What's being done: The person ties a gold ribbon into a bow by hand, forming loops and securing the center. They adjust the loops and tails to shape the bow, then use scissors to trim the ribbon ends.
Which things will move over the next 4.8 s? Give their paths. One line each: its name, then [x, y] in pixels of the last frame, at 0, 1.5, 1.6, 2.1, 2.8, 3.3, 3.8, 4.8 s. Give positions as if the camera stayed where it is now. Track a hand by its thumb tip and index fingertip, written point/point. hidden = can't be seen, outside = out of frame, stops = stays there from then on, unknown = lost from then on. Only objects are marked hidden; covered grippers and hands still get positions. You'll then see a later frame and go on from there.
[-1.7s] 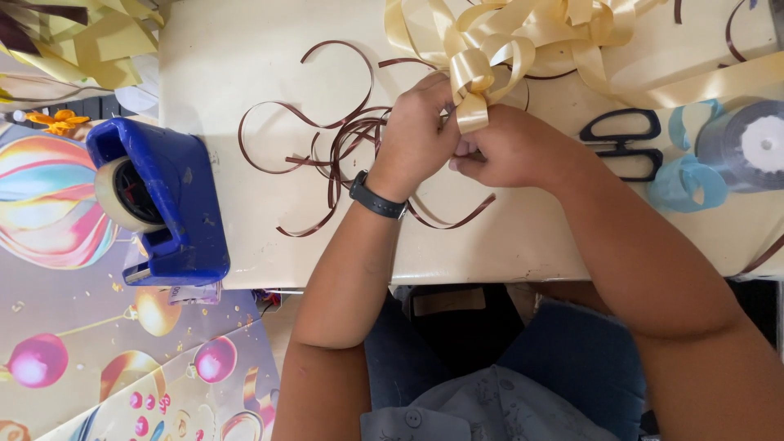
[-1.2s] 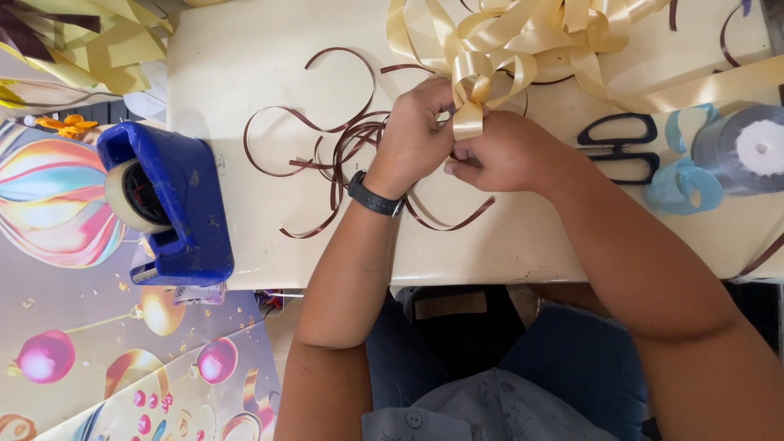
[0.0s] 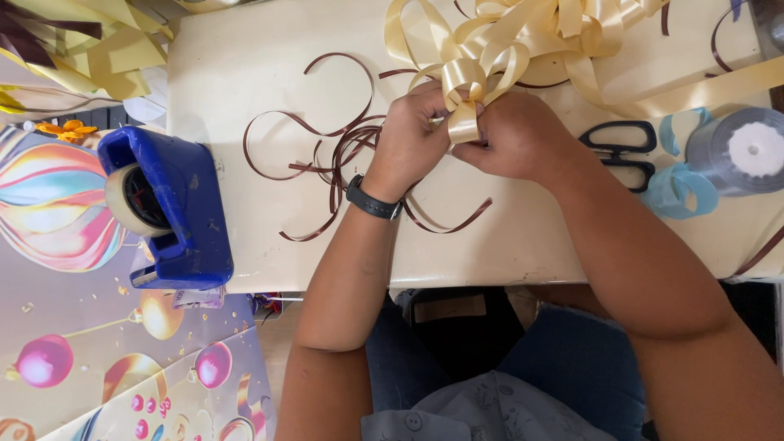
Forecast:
gold satin ribbon bow: [466, 83] [445, 69] [446, 68] [452, 81] [448, 84] [445, 80] [441, 79] [467, 106]
left hand: [474, 107]/[473, 124] [459, 86]/[458, 84] [459, 88]/[459, 78] [466, 102]/[461, 103] [465, 105]/[461, 102] [467, 100]/[464, 105] [462, 97]/[455, 102] [477, 131]/[477, 95]
right hand: [459, 145]/[477, 143] [467, 92]/[471, 89] [463, 86]/[476, 80] [462, 96]/[472, 86] [458, 103]/[483, 99] [460, 97]/[477, 90] [478, 87]/[472, 89] [537, 18]/[473, 64]

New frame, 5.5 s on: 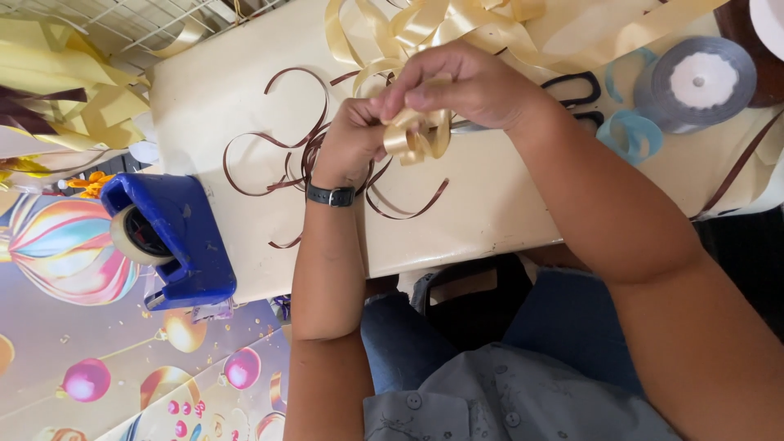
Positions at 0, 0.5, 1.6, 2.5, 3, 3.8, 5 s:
gold satin ribbon bow: [407, 118] [348, 80] [315, 85] [377, 74] [386, 81] [391, 88] [377, 64]
left hand: [418, 125]/[415, 122] [346, 73]/[357, 76] [309, 80]/[321, 74] [385, 81]/[390, 77] [398, 88]/[399, 74] [408, 104]/[403, 104] [386, 77]/[383, 62]
right hand: [403, 102]/[390, 107] [400, 92]/[380, 42] [397, 108]/[406, 104] [396, 81]/[393, 29] [393, 87]/[399, 73] [448, 55]/outside [403, 49]/[405, 37]

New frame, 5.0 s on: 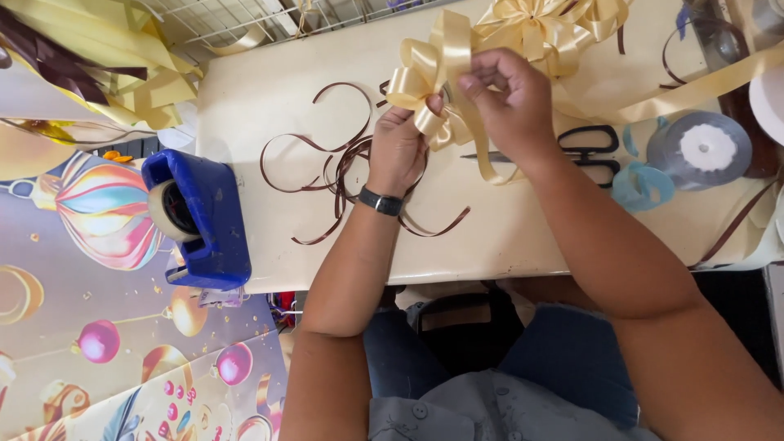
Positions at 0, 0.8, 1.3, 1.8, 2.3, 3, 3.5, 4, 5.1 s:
gold satin ribbon bow: [434, 88] [434, 90] [375, 81] [436, 97] [440, 88] [445, 99] [432, 108] [379, 82] [438, 91]
left hand: [437, 101]/[436, 89] [436, 105]/[438, 99] [373, 87]/[376, 79] [429, 107]/[435, 103] [442, 103]/[444, 90] [449, 118]/[451, 112] [432, 114]/[437, 100] [372, 83]/[378, 82] [450, 96]/[444, 104]
right hand: [462, 79]/[466, 69] [446, 105]/[454, 102] [492, 85]/[503, 103] [506, 82]/[476, 78] [447, 99]/[461, 86] [442, 116]/[469, 90] [554, 24]/outside unknown

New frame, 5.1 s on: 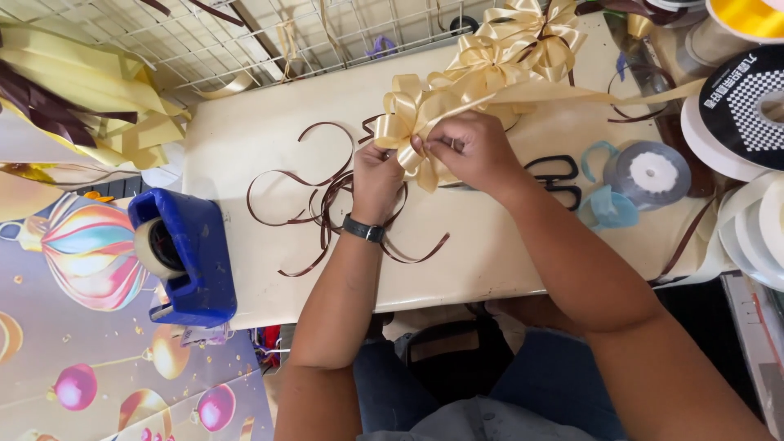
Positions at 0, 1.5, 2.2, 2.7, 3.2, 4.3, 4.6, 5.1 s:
gold satin ribbon bow: [414, 127] [309, 204] [280, 250] [281, 272] [311, 254] [345, 248] [335, 254] [345, 261]
left hand: [425, 132]/[420, 139] [315, 208]/[312, 196] [270, 259]/[285, 244] [282, 266]/[284, 258] [309, 260]/[306, 244] [356, 255]/[353, 245] [351, 263]/[347, 256] [342, 273]/[339, 258]
right hand: [427, 143]/[426, 140] [481, 175]/[469, 139] [600, 144]/[572, 147] [313, 309]/[301, 299] [323, 333]/[325, 283] [347, 254]/[361, 252] [346, 268]/[351, 281] [379, 270]/[374, 267]

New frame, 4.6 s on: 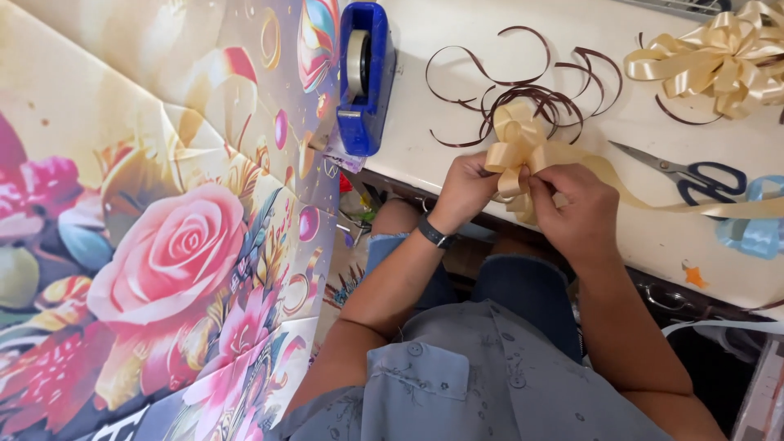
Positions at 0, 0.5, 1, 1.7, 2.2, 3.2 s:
gold satin ribbon bow: [522, 154] [518, 166] [491, 138] [473, 111] [466, 119] [449, 119]
black-handled scissors: [684, 174] [684, 174] [685, 176] [675, 159] [663, 156] [627, 225]
left hand: [522, 171]/[521, 163] [507, 175]/[510, 162] [482, 142]/[479, 144] [463, 127]/[464, 132] [459, 132]/[456, 132] [435, 146]/[448, 135]
right hand: [534, 170]/[535, 182] [547, 189]/[545, 183] [729, 212]/[737, 196] [690, 194]/[700, 193] [663, 177]/[698, 153] [606, 249]/[629, 256]

